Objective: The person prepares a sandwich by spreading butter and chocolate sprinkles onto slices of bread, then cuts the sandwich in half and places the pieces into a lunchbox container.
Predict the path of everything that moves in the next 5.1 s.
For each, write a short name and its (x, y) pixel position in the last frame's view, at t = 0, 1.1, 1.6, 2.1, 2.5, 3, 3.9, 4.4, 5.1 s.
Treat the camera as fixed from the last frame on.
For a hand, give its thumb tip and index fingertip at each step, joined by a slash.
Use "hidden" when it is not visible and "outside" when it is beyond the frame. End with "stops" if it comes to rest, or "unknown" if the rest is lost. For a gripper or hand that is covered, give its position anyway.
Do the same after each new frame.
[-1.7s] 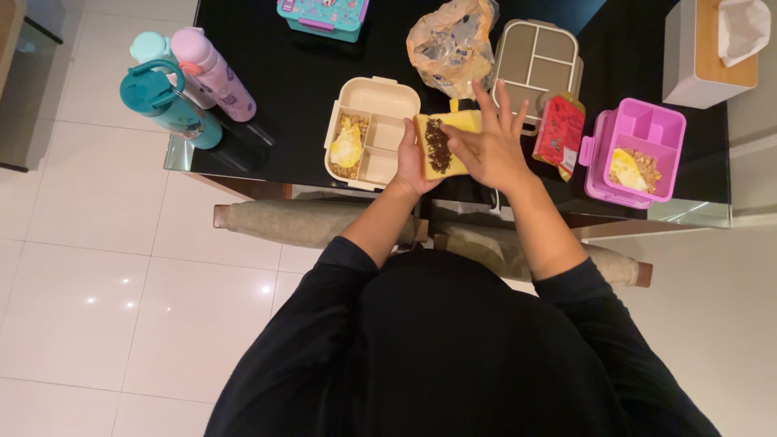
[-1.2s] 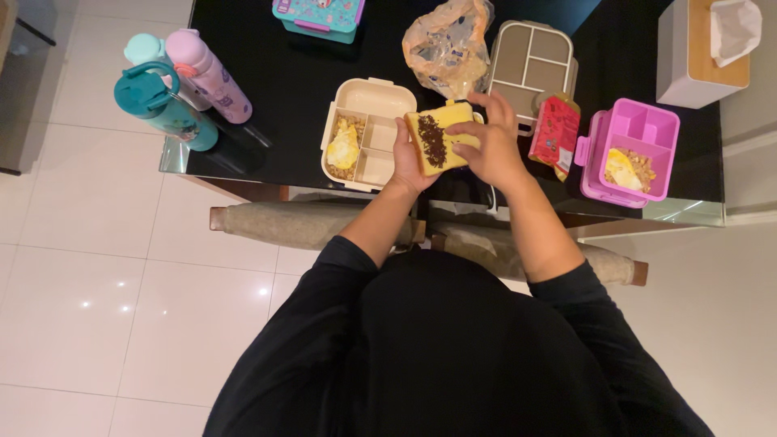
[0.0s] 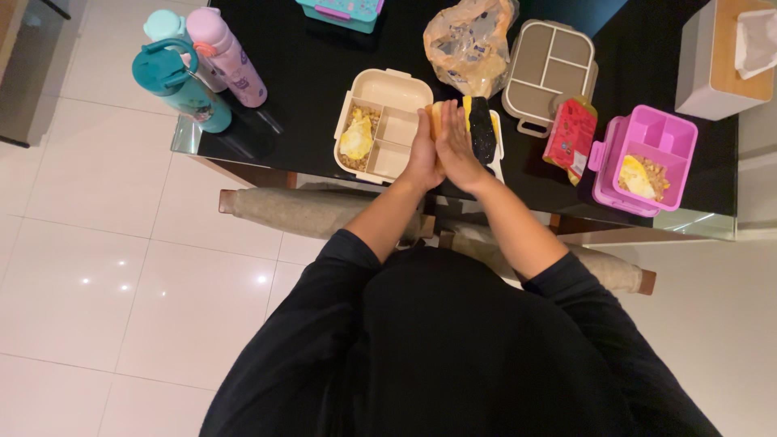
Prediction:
folded bread slice with sprinkles: (436, 124) (464, 156) (426, 129) (424, 139) (418, 142) (417, 150) (434, 147) (431, 144) (418, 149)
black knife with white-trimmed handle: (484, 140) (484, 140) (489, 142) (432, 125) (400, 136) (405, 138) (473, 115) (495, 144) (483, 120)
left hand: (419, 112)/(453, 104) (459, 144)/(466, 145) (415, 124)/(424, 121) (415, 135)/(421, 126) (409, 138)/(416, 130) (411, 143)/(416, 135) (430, 145)/(432, 136) (423, 143)/(423, 135) (415, 146)/(418, 138)
right hand: (440, 133)/(449, 100) (476, 129)/(477, 128) (487, 179)/(507, 166) (451, 147)/(458, 136) (430, 155)/(437, 133) (425, 161)/(432, 122) (482, 137)/(478, 145) (499, 157)/(497, 171) (427, 151)/(434, 127)

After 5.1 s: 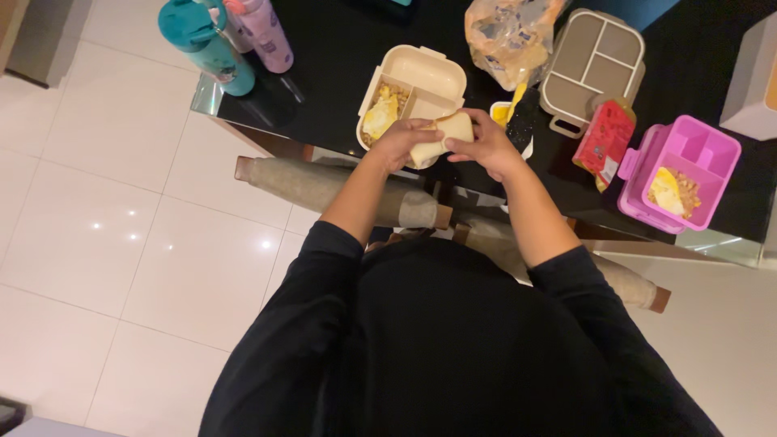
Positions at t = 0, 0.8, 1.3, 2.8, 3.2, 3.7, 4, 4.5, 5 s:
folded bread slice with sprinkles: (442, 137) (426, 116) (389, 109) (401, 94) (436, 112) (438, 121) (442, 120) (429, 117) (429, 117)
black knife with white-trimmed handle: (522, 131) (522, 131) (522, 131) (522, 131) (522, 131) (522, 131) (522, 131) (559, 136) (638, 149)
butter tub: (505, 119) (505, 119) (505, 119) (505, 119) (505, 119) (505, 119) (505, 119) (527, 129) (511, 131)
left hand: (439, 134)/(444, 126) (418, 126)/(416, 108) (390, 98)/(390, 91) (391, 84)/(387, 79) (431, 109)/(422, 96) (434, 121)/(428, 112) (443, 117)/(432, 102) (502, 124)/(498, 117) (541, 40)/(537, 26)
right hand: (451, 140)/(462, 116) (434, 120)/(447, 94) (453, 86)/(462, 73) (432, 117)/(436, 105) (452, 101)/(456, 84) (480, 123)/(483, 110) (520, 139)/(528, 132) (536, 180)/(557, 165) (592, 190)/(605, 188)

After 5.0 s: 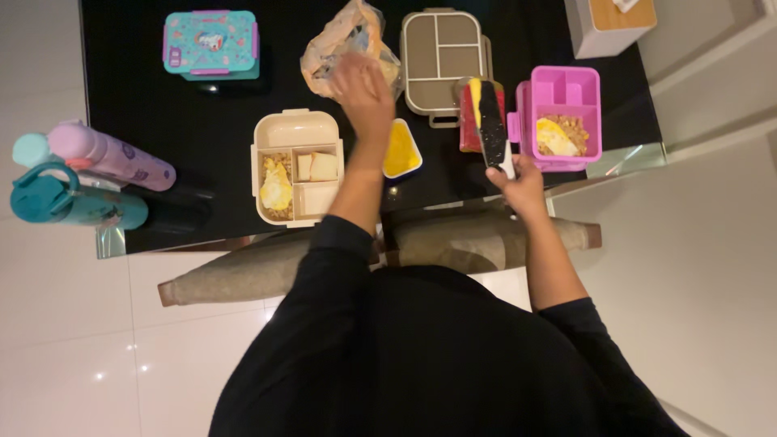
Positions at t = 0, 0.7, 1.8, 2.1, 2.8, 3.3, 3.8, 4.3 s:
black knife with white-trimmed handle: (493, 134) outside outside outside (469, 76) (438, 121) (416, 172) (367, 198)
plastic bread bag: (350, 51) (360, 76) (361, 56) (352, 68) stops
white bread slice: hidden hidden hidden (349, 29) (424, 119) (412, 164) (381, 153) (382, 130)
left hand: (375, 70)/(365, 59) (358, 81)/(357, 76) (349, 42)/(346, 35) (341, 17)/(329, 14) (424, 142)/(418, 127) (386, 150)/(411, 148) (378, 163)/(383, 143) (346, 133)/(374, 117)
right hand: (491, 169)/(501, 162) (379, 73)/(400, 60) (383, 47)/(401, 31) (395, 50)/(413, 38) (448, 102)/(456, 105) (436, 154)/(446, 143) (458, 178)/(465, 177) (431, 198)/(423, 177)

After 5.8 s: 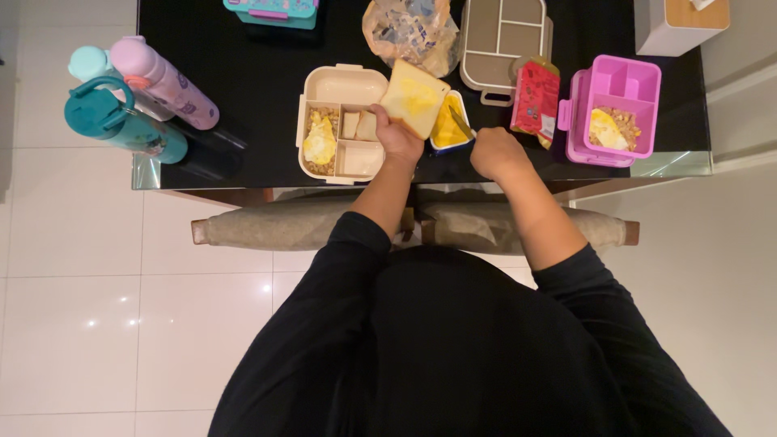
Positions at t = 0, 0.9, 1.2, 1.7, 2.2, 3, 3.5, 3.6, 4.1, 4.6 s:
black knife with white-trimmed handle: (463, 124) (467, 120) (446, 132) (437, 112) (419, 123) (433, 107) (444, 109) (435, 125) (428, 133) (450, 99)
white bread slice: (414, 98) (415, 106) (411, 94) (411, 101) (411, 100) (409, 94) (389, 86) (386, 79) (379, 69) (389, 81)
left hand: (371, 105)/(398, 85) (371, 104)/(407, 89) (358, 88)/(401, 72) (361, 95)/(402, 83) (366, 88)/(406, 80) (363, 80)/(406, 70) (342, 89)/(380, 63) (336, 85)/(373, 57) (331, 85)/(361, 48) (337, 89)/(374, 58)
right hand: (484, 148)/(484, 150) (487, 157)/(488, 141) (472, 167)/(470, 148) (460, 147)/(460, 129) (450, 153)/(449, 136) (462, 139)/(458, 122) (467, 145)/(468, 126) (464, 157)/(463, 139) (456, 165)/(455, 147) (470, 141)/(471, 124)

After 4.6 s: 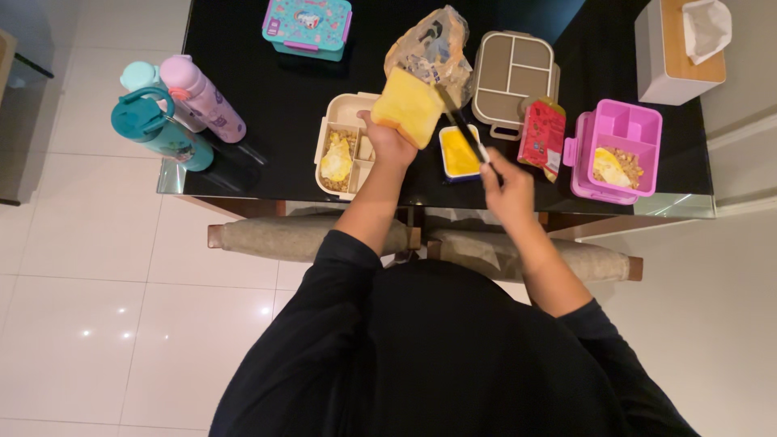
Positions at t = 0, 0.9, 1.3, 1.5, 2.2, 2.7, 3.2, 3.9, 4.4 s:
black knife with white-trimmed handle: (465, 129) (448, 158) (462, 143) (446, 142) (445, 156) (476, 159) (480, 160) (470, 196) (470, 196)
white bread slice: (408, 108) (415, 121) (420, 124) (431, 131) (429, 136) (416, 126) (408, 132) (429, 150) (455, 145)
left hand: (359, 112)/(395, 87) (360, 114)/(404, 95) (368, 113)/(414, 99) (379, 114)/(426, 106) (377, 117)/(427, 115) (364, 118)/(406, 102) (356, 125)/(391, 109) (380, 137)/(422, 133) (413, 125)/(452, 124)
right hand: (481, 168)/(484, 153) (469, 191)/(470, 174) (477, 180)/(479, 162) (466, 182)/(465, 160) (465, 191)/(461, 175) (497, 193)/(493, 173) (493, 180)/(488, 189) (490, 170)/(500, 176) (546, 156)/(539, 149)

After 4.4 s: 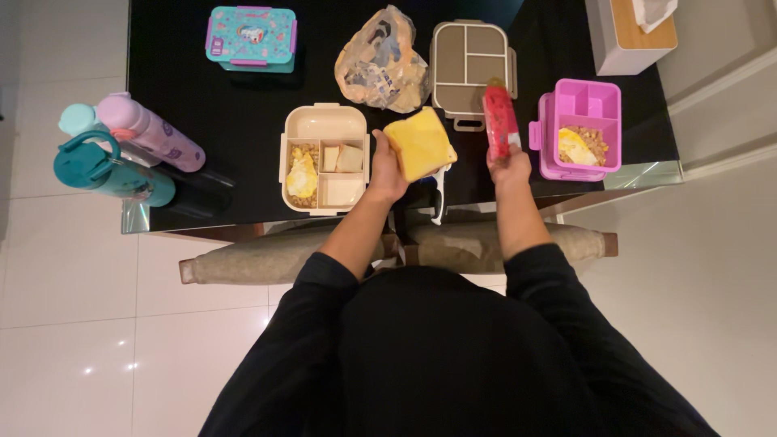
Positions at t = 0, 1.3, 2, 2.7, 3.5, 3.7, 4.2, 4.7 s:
white bread slice: (420, 143) (422, 145) (434, 147) (420, 145) (436, 148) (437, 148) (425, 142) (414, 146)
red chocolate sprinkles packet: (500, 120) (456, 114) (461, 109) (458, 123) (471, 106) (483, 103) (508, 125) (507, 131)
left hand: (375, 128)/(414, 122) (379, 125)/(412, 112) (389, 126)/(426, 119) (379, 124)/(417, 112) (391, 128)/(429, 122) (391, 129)/(429, 123) (377, 131)/(417, 121) (369, 130)/(408, 122)
right hand: (515, 140)/(508, 134) (501, 112)/(512, 91) (507, 110)/(517, 92) (513, 122)/(521, 106) (519, 116)/(530, 97) (525, 115)/(535, 99) (510, 153)/(504, 138) (458, 149)/(452, 131)

